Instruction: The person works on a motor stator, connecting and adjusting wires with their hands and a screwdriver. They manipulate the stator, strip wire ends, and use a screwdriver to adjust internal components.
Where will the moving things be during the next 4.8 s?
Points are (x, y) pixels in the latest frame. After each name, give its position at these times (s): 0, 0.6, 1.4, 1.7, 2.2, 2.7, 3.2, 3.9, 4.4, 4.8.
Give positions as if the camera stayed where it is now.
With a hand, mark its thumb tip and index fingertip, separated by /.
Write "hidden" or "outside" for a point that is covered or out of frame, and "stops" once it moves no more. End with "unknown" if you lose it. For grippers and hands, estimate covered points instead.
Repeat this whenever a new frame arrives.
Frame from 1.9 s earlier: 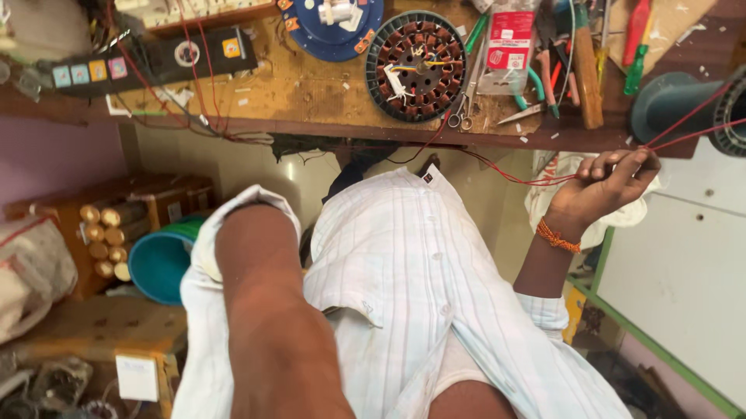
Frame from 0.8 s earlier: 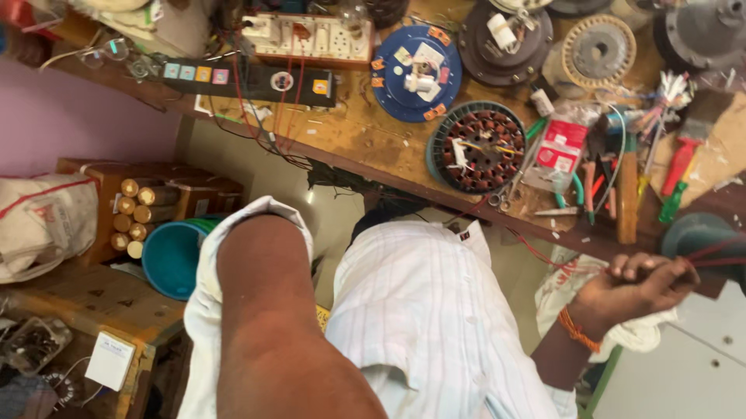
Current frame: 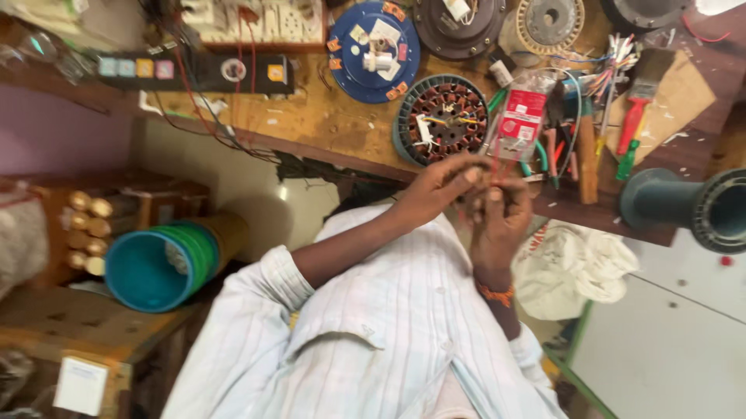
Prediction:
red test lead: (492, 166) (446, 119) (425, 132) (418, 133) (406, 133) (401, 131) (393, 126) (398, 132) stops
red test lead: (513, 175) (549, 163) (506, 146) (495, 140) (490, 136) (486, 133) (479, 131) (484, 132) (485, 138) (482, 162)
left hand: (472, 170)/(485, 159) (422, 141)/(424, 142) (405, 147)/(406, 141) (399, 149)/(397, 145) (391, 147)/(389, 141) (389, 145)/(386, 137) (378, 144)/(374, 137) (385, 149)/(382, 143) stops
right hand: (492, 188)/(496, 187) (523, 185)/(526, 186) (521, 174)/(526, 160) (513, 161)/(517, 146) (509, 156)/(508, 140) (508, 157)/(503, 144) (499, 153)/(495, 141) (498, 157)/(497, 145) (501, 156)/(497, 146) (487, 186)/(491, 178)

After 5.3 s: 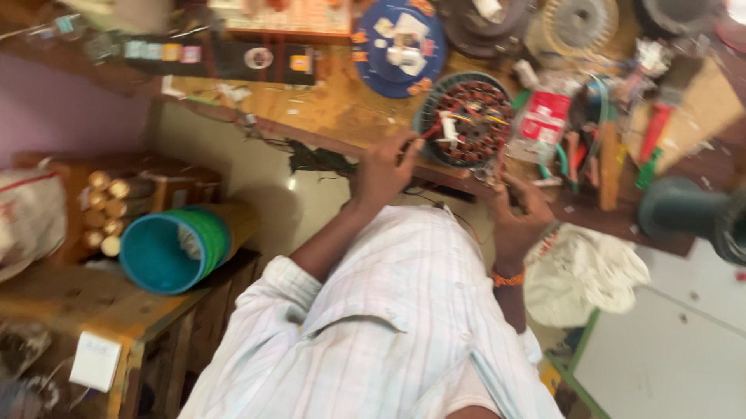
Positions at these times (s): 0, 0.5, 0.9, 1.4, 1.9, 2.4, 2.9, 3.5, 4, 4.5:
copper-wound motor stator: (469, 119) (469, 119) (469, 119) (469, 119) (469, 119) (469, 119) (469, 119) (503, 129) (437, 74) (425, 88)
red test lead: (431, 130) (432, 131) (430, 131) (426, 132) (444, 151) hidden hidden hidden hidden hidden
red test lead: (501, 157) (502, 157) (526, 135) (512, 132) (591, 147) hidden hidden hidden hidden hidden
left hand: (421, 143)/(416, 136) (421, 143)/(416, 137) (416, 146)/(413, 140) (412, 147)/(409, 141) (426, 165)/(429, 162) (423, 103)/(416, 96) (342, 27)/(334, 25) (518, 128)/(527, 109) (400, 78)/(425, 68) (391, 102)/(416, 95)
right hand: (501, 186)/(508, 175) (504, 180)/(510, 172) (543, 156)/(547, 143) (529, 154)/(528, 140) (573, 162)/(570, 155) (581, 198)/(579, 197) unknown

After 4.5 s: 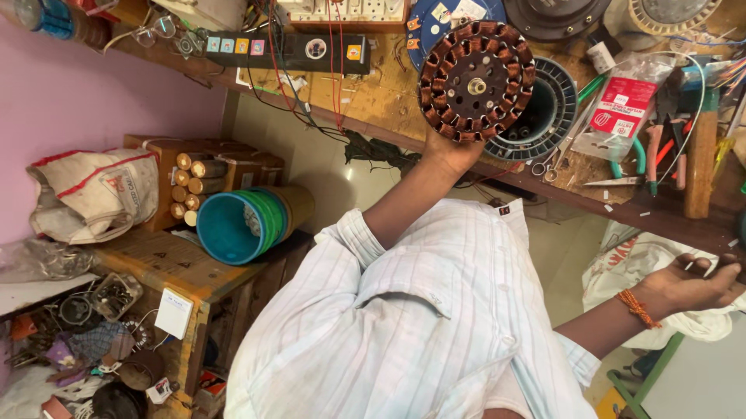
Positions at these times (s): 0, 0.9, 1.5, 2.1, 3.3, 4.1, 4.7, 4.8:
copper-wound motor stator: (477, 83) (496, 111) (500, 121) (502, 139) (517, 148) (515, 154) (504, 159) (504, 156)
left hand: (439, 98)/(465, 91) (457, 114)/(489, 102) (470, 116)/(501, 110) (474, 105)/(500, 98) (505, 107)/(529, 118) (482, 135)/(503, 136) (471, 172)/(512, 128) (459, 160)/(510, 128)
right hand: (737, 267)/(743, 266) (721, 273)/(736, 270) (716, 264)/(731, 260) (716, 258)/(729, 255) (677, 210)/(680, 203) (579, 152)/(569, 131) (595, 164)/(573, 135) (597, 167)/(575, 134)

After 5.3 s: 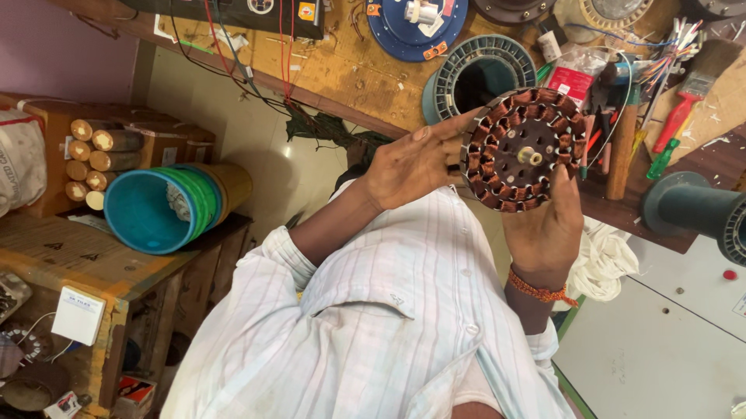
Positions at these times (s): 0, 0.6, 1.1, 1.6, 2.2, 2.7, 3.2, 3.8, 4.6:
copper-wound motor stator: (525, 150) (519, 152) (523, 153) (524, 158) (546, 186) (517, 189) (518, 177) (525, 195) (532, 193)
left hand: (421, 130)/(483, 112) (439, 153)/(481, 115) (440, 174)/(486, 117) (469, 179)/(507, 126) (497, 131)/(513, 108) (523, 193)/(545, 111) (517, 192)/(531, 83) (518, 218)/(556, 159) (516, 200)/(537, 186)
right hand: (564, 168)/(556, 128) (552, 175)/(572, 126) (556, 170)/(554, 130) (562, 159)/(534, 139) (545, 166)/(499, 158) (497, 197)/(487, 176) (555, 191)/(554, 148) (538, 225)/(552, 190) (524, 213)/(548, 185)

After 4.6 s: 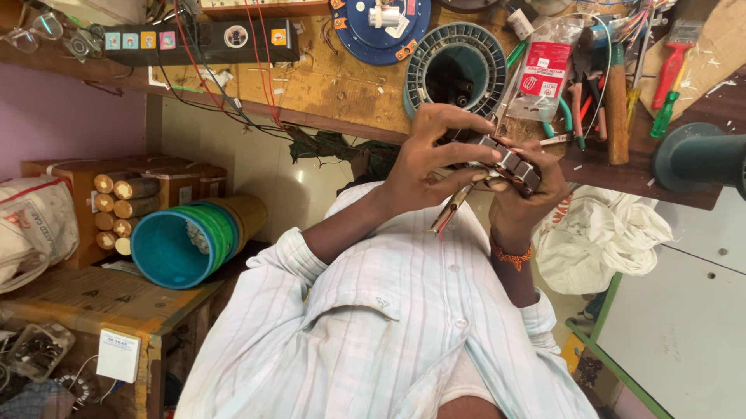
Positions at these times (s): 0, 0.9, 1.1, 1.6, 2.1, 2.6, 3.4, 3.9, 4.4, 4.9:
copper-wound motor stator: (495, 164) (504, 159) (500, 156) (490, 156) (494, 152) (497, 150) (493, 152) (463, 136) (463, 143) (458, 137)
left hand: (480, 174)/(493, 155) (490, 173)/(506, 158) (498, 170)/(505, 148) (489, 161)/(491, 137) (477, 165)/(496, 160) (476, 162)/(494, 154) (462, 174)/(466, 127) (446, 155)/(463, 128) (454, 167)/(468, 121) (448, 158)/(453, 85)
right hand: (492, 185)/(515, 154) (504, 179)/(527, 151) (514, 174)/(530, 147) (511, 172)/(530, 141) (506, 184)/(525, 150) (505, 183)/(525, 149) (544, 157)/(543, 139) (471, 156)/(481, 119) (465, 158)/(476, 129) (462, 155)/(478, 124)

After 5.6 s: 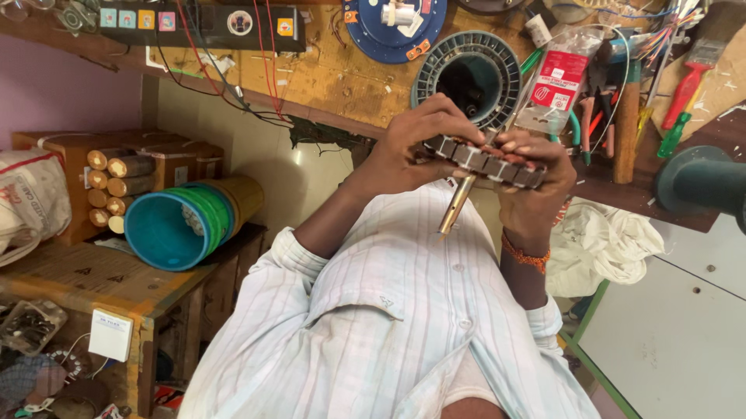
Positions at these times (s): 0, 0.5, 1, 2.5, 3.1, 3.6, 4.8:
copper-wound motor stator: (484, 161) (487, 164) (485, 158) (480, 144) (476, 137) (456, 126) (476, 134)
green-handled screwdriver: (530, 62) (530, 62) (530, 62) (530, 62) (530, 62) (530, 62) (594, 100)
left hand: (467, 176)/(479, 135) (465, 176)/(475, 139) (457, 172)/(471, 134) (472, 164)/(475, 119) (469, 163)/(473, 131) (450, 153)/(448, 126) (448, 167)/(468, 141)
right hand: (505, 176)/(524, 153) (504, 170)/(523, 162) (499, 166)/(520, 155) (508, 166)/(519, 134) (501, 157)/(525, 110) (526, 135)/(530, 119) (592, 102)/(591, 90)

